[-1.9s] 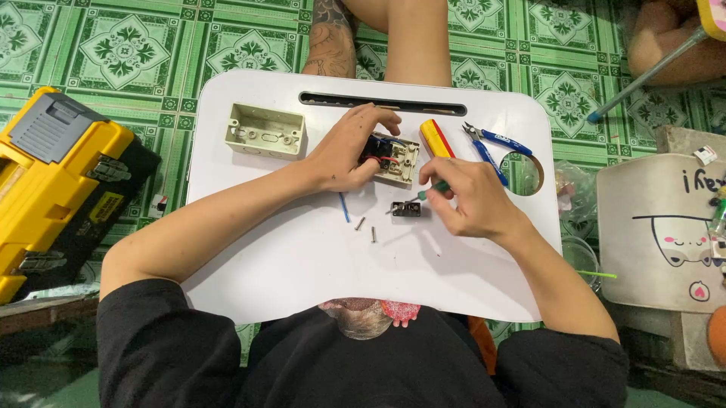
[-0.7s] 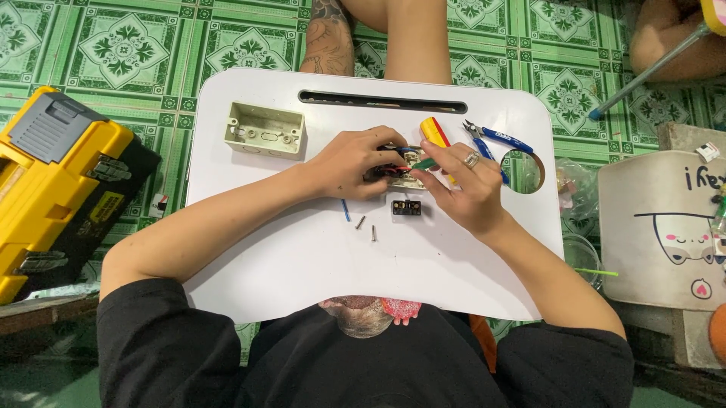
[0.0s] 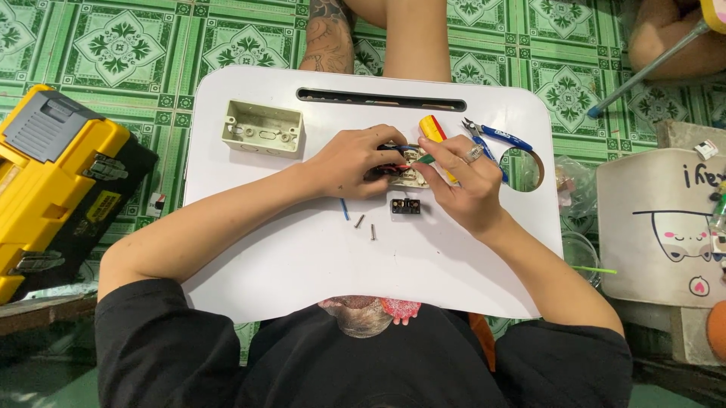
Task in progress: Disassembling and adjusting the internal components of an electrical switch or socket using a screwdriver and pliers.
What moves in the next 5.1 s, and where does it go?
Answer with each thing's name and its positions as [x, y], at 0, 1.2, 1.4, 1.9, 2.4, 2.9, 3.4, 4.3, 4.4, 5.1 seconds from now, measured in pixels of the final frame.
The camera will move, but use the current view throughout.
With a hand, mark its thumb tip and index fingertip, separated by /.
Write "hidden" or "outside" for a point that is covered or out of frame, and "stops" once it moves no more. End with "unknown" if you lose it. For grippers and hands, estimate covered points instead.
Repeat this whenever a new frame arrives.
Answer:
right hand: [416, 160]/[417, 138] [419, 166]/[415, 145] [413, 169]/[404, 149] [417, 163]/[413, 136] [413, 167]/[411, 144] [417, 164]/[417, 141] [410, 171]/[407, 146] [414, 170]/[405, 148] [412, 169]/[404, 146] [414, 168]/[411, 147]

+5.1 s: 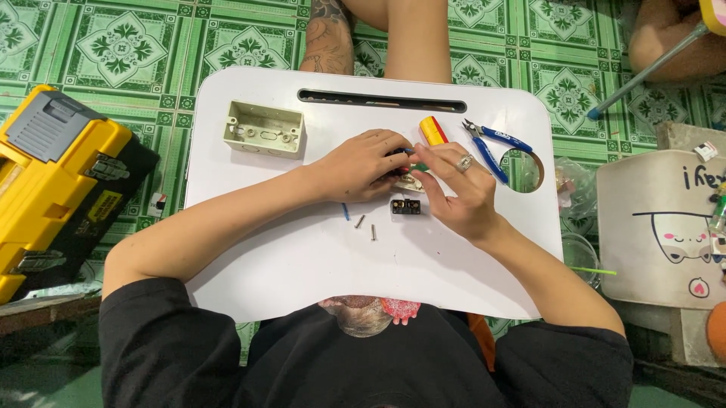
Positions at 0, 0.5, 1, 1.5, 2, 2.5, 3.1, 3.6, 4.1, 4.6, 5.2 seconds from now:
right hand: [414, 169]/[411, 147] [412, 171]/[410, 149] [417, 166]/[406, 148] [420, 166]/[407, 153] [417, 167]/[408, 151] [417, 165]/[417, 146] [419, 166]/[419, 148] [409, 172]/[410, 148] [409, 172]/[403, 154] [405, 174]/[397, 158] [407, 170]/[399, 150]

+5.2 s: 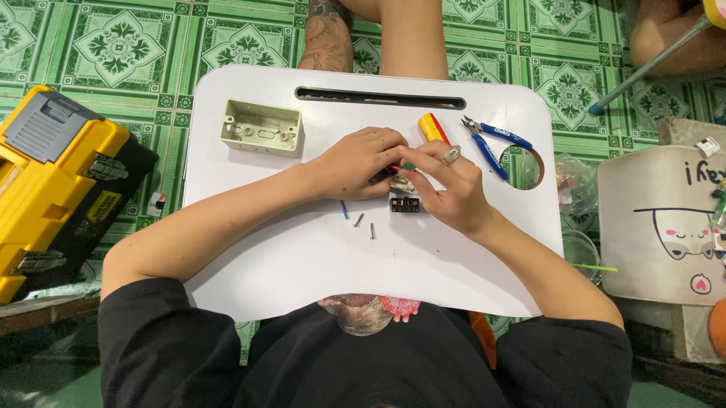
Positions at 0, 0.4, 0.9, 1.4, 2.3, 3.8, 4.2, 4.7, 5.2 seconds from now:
green-handled screwdriver: [407, 167] [409, 168] [413, 164] [413, 165] [418, 165] [440, 166] [452, 166] [447, 167] [443, 166]
left hand: [389, 178]/[393, 165] [387, 179]/[393, 166] [388, 179]/[396, 164] [388, 179]/[397, 165] [388, 178]/[395, 165] [410, 178]/[408, 172] [372, 140]/[367, 131] [261, 119]/[265, 115] [258, 121]/[268, 120]
right hand: [406, 168]/[398, 148] [408, 172]/[402, 154] [411, 167]/[405, 144] [406, 169]/[408, 138] [419, 167]/[414, 133] [442, 164]/[452, 135] [450, 168]/[478, 132] [444, 171]/[469, 135] [440, 170]/[460, 133]

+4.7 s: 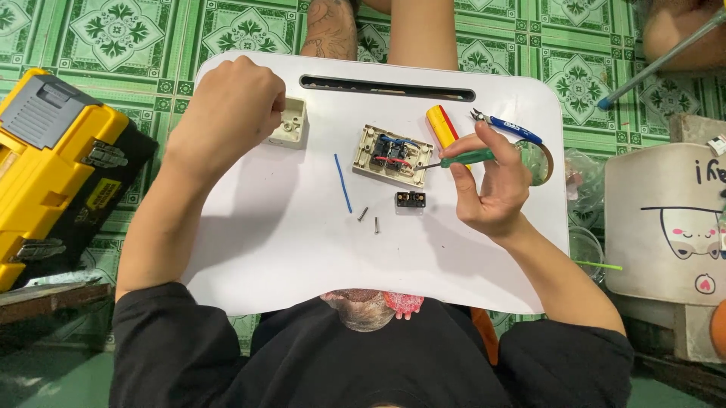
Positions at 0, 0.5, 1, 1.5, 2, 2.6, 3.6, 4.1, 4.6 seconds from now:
green-handled screwdriver: [456, 160] [452, 158] [451, 158] [452, 168] [459, 160] [463, 155] [459, 165] [457, 165] [440, 171]
cream socket faceplate with wires: [392, 156] [392, 156] [392, 156] [400, 160] [399, 159] [407, 134] [410, 131] [407, 130] [405, 128]
left hand: [266, 108]/[270, 105] [264, 111]/[274, 110] [336, 126]/[345, 122] [388, 168]/[401, 137] [385, 166]/[377, 155] [400, 149]/[382, 142] [401, 146]/[384, 143] stops
right hand: [453, 164]/[479, 126] [449, 163]/[470, 124] [453, 157]/[466, 124] [437, 161]/[454, 154] [436, 155]/[462, 158] [443, 147]/[446, 149] [448, 153]/[447, 154] [443, 157]/[445, 152] [432, 167]/[428, 157]

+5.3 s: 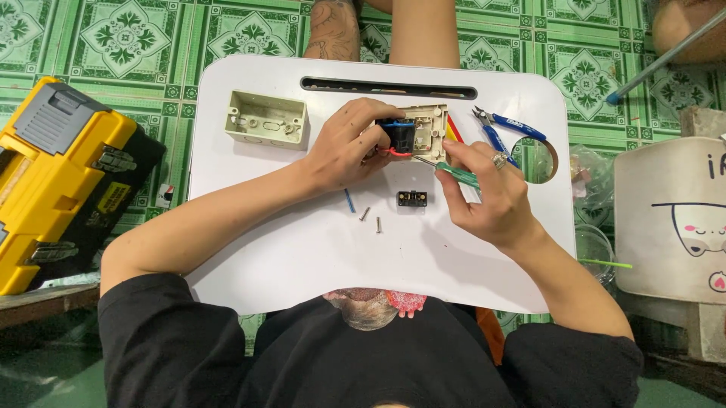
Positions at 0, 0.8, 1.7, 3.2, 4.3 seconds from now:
cream socket faceplate with wires: [408, 133] [405, 134] [397, 147] [399, 150] [403, 153]
left hand: [405, 146]/[385, 145] [402, 145]/[382, 143] [389, 159]/[373, 150] [392, 161]/[390, 142] [397, 163]/[394, 151]
right hand: [439, 162]/[444, 137] [436, 159]/[435, 143] [439, 164]/[432, 157] [434, 157]/[432, 148] [442, 153]/[432, 149]

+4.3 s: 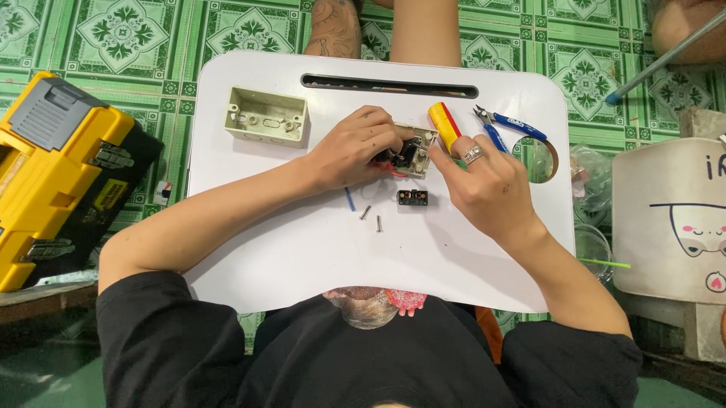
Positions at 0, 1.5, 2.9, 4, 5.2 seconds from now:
black switch module: [406, 153] [406, 149] [410, 155] [431, 197] [431, 197]
left hand: [399, 161]/[397, 149] [397, 163]/[394, 140] [394, 171]/[405, 135] [387, 169]/[406, 136] [378, 168]/[409, 122]
right hand: [445, 152]/[435, 147] [449, 151]/[434, 144] [420, 179]/[432, 145] [429, 179]/[444, 160] [438, 167]/[439, 162]

